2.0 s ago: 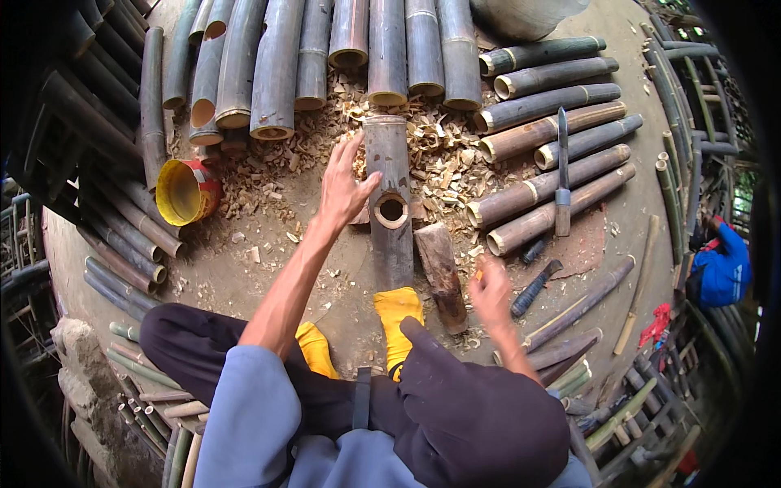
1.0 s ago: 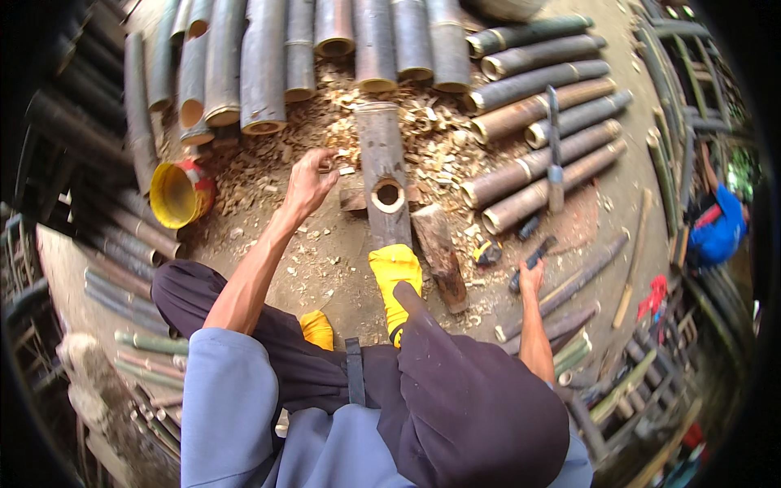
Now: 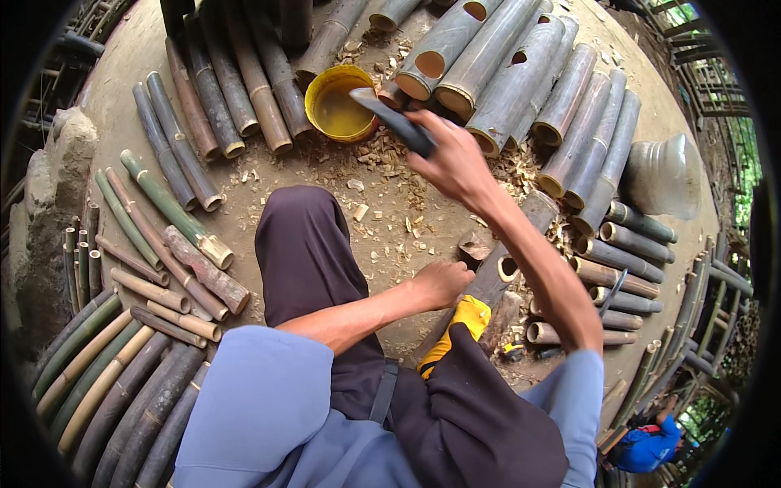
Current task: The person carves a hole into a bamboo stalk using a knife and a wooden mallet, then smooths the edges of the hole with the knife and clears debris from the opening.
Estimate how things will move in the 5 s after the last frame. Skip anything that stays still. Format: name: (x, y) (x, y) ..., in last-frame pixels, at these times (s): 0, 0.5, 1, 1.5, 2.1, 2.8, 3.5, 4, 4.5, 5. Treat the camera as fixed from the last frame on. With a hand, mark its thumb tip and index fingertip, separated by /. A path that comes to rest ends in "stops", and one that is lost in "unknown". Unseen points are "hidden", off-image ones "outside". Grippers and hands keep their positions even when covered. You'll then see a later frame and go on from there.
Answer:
curved carving knife with black wrapped handle: (397, 123) (414, 123) (520, 321) (519, 319) (511, 254) (463, 196) (517, 301) (527, 318) (529, 320) (517, 310)
left hand: (459, 300)/(467, 280) (435, 295)/(442, 278) (430, 307)/(440, 293) (437, 303)/(447, 289) (435, 306)/(442, 291) (417, 292)/(424, 278) (433, 298)/(441, 284) (435, 292)/(442, 279) (435, 289)/(442, 276) (433, 292)/(437, 280)
right hand: (422, 158)/(422, 124) (414, 149)/(423, 121) (499, 339)/(495, 334) (496, 332)/(490, 328) (484, 279)/(499, 257) (442, 219)/(437, 191) (485, 314)/(483, 310) (499, 328)/(501, 323) (498, 330)/(501, 322) (491, 321)/(491, 313)

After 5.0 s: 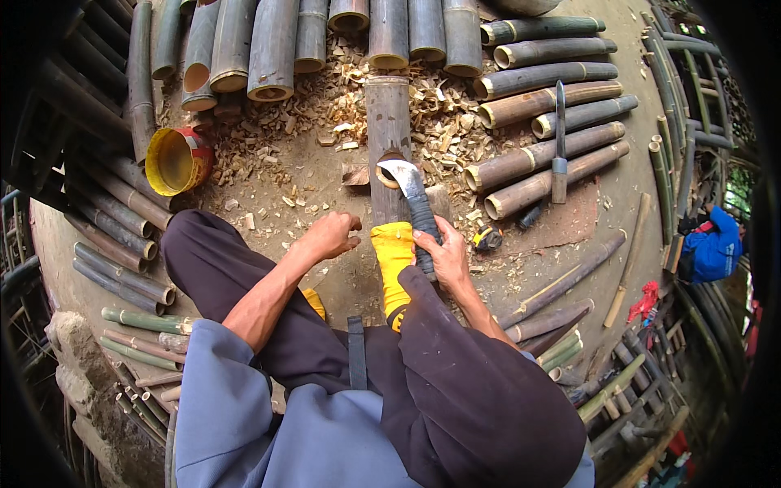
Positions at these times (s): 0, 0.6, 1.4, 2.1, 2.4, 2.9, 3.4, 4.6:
curved carving knife with black wrapped handle: (420, 212) (438, 213) (431, 204) (434, 206) (430, 216) (429, 191) (446, 200) (334, 171)
left hand: (355, 242)/(355, 227) (441, 194)/(454, 199) (433, 192)/(434, 215) (429, 193)/(443, 197) (428, 213)/(429, 222) (433, 178)/(442, 184) (456, 217)/(456, 214) (300, 168)/(306, 163)
right hand: (417, 235)/(419, 225) (465, 237)/(444, 197) (443, 224)/(438, 191) (457, 211)/(446, 201) (429, 230)/(431, 200) (444, 193)/(436, 177) (457, 212)/(438, 196) (332, 180)/(331, 152)

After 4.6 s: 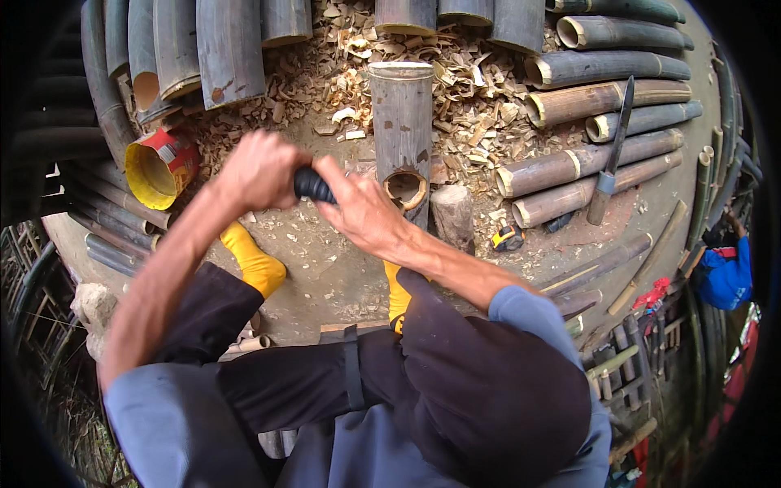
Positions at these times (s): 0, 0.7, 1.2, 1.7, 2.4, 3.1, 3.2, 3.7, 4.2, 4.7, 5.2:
curved carving knife with black wrapped handle: (327, 187) (337, 248) (381, 259) (326, 209) (337, 170) (337, 223) (350, 250) (330, 219) (340, 226) (440, 241) (439, 176)
left hand: (286, 185)/(293, 175) (306, 262)/(308, 245) (379, 290)/(366, 267) (290, 222)/(289, 206) (293, 151)/(298, 145) (297, 231)/(297, 221) (336, 278)/(324, 259) (307, 242)/(305, 225) (314, 261)/(300, 255) (448, 212)/(441, 215) (410, 173)/(425, 166)
right hand: (326, 200)/(320, 168) (342, 251)/(323, 228) (388, 267)/(388, 262) (330, 216)/(315, 192) (333, 183)/(332, 145) (343, 236)/(331, 214) (361, 255)/(342, 241) (334, 220)/(323, 212) (364, 251)/(330, 220) (442, 263)/(453, 231) (460, 159)/(458, 151)

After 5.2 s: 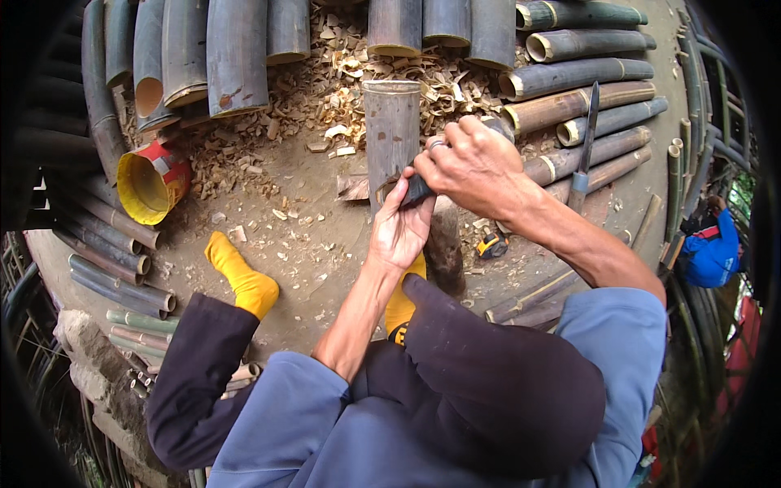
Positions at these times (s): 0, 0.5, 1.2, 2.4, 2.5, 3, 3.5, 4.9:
curved carving knife with black wrapped handle: (427, 183) (436, 200) (430, 240) (435, 211) (442, 200) (450, 225) (467, 234) (430, 231)
left hand: (400, 183)/(414, 176) (418, 188)/(434, 185) (419, 218)/(426, 232) (444, 210)/(450, 209) (440, 192)/(450, 191) (292, 198)/(305, 191) (385, 208)/(390, 194) (418, 211)/(436, 228)
right hand: (446, 166)/(444, 159) (464, 200)/(466, 188) (437, 254)/(436, 241) (459, 227)/(458, 205) (468, 203)/(460, 189) (467, 244)/(458, 221) (470, 260)/(466, 212) (448, 253)/(424, 224)

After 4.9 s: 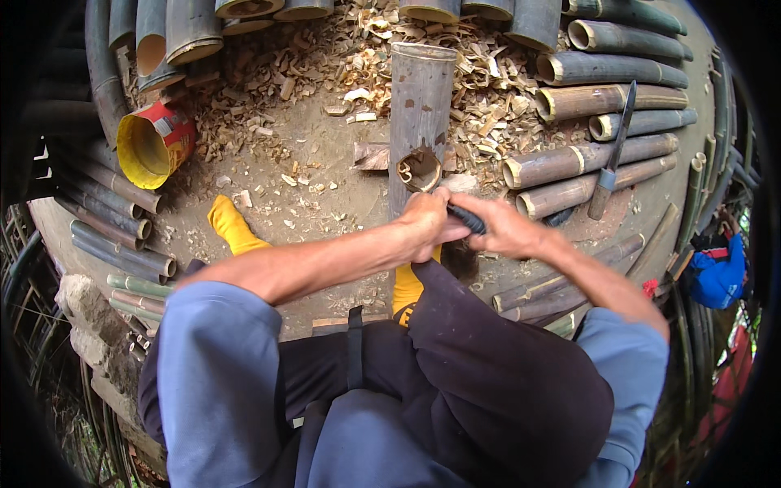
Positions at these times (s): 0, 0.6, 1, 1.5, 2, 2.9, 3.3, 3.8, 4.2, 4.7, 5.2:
curved carving knife with black wrapped handle: (454, 211) (466, 179) (458, 154) (467, 143) (398, 191) (344, 171) (336, 181) (343, 189) (402, 251) (345, 164) (339, 204)
left hand: (444, 188)/(460, 209) (459, 162)/(476, 164) (436, 145)/(457, 147) (435, 159)/(466, 158) (350, 217)/(341, 193) (290, 163)/(301, 150) (291, 186)/(300, 171) (294, 193)/(300, 180) (401, 278)/(390, 256) (296, 164)/(306, 147) (317, 233)/(312, 216)
right hand: (472, 237)/(449, 203) (492, 186)/(468, 157) (463, 158)/(449, 144) (467, 160)/(472, 149) (400, 219)/(396, 168) (345, 197)/(333, 155) (346, 200)/(330, 170) (346, 203)/(334, 174) (401, 252)/(404, 251) (364, 166)/(342, 141) (354, 200)/(344, 194)

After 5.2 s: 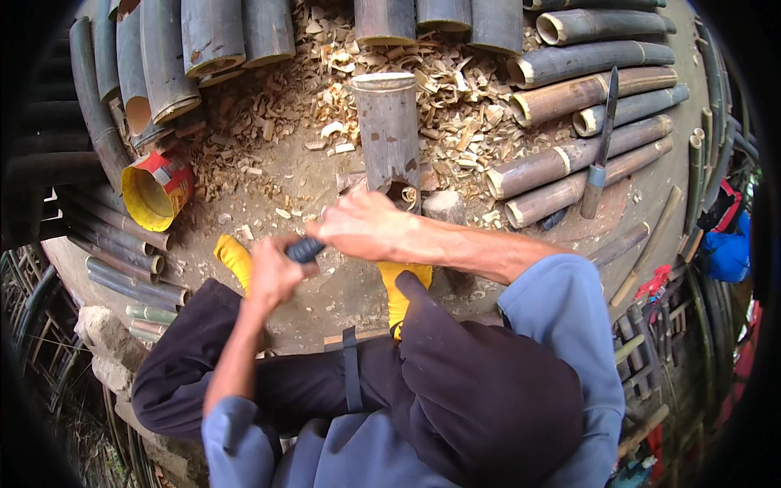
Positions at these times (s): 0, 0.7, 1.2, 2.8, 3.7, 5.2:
curved carving knife with black wrapped handle: (327, 235) (384, 266) (328, 203) (455, 208) (434, 200) (406, 255)
left hand: (311, 264)/(305, 248) (377, 298)/(369, 285) (285, 205)/(286, 198) (451, 198)/(461, 202) (409, 192)/(430, 176) (411, 233)/(411, 246)
right hand: (340, 231)/(331, 226) (384, 264)/(383, 262) (343, 202)/(329, 187) (483, 228)/(481, 204) (465, 187)/(457, 177) (408, 281)/(417, 258)

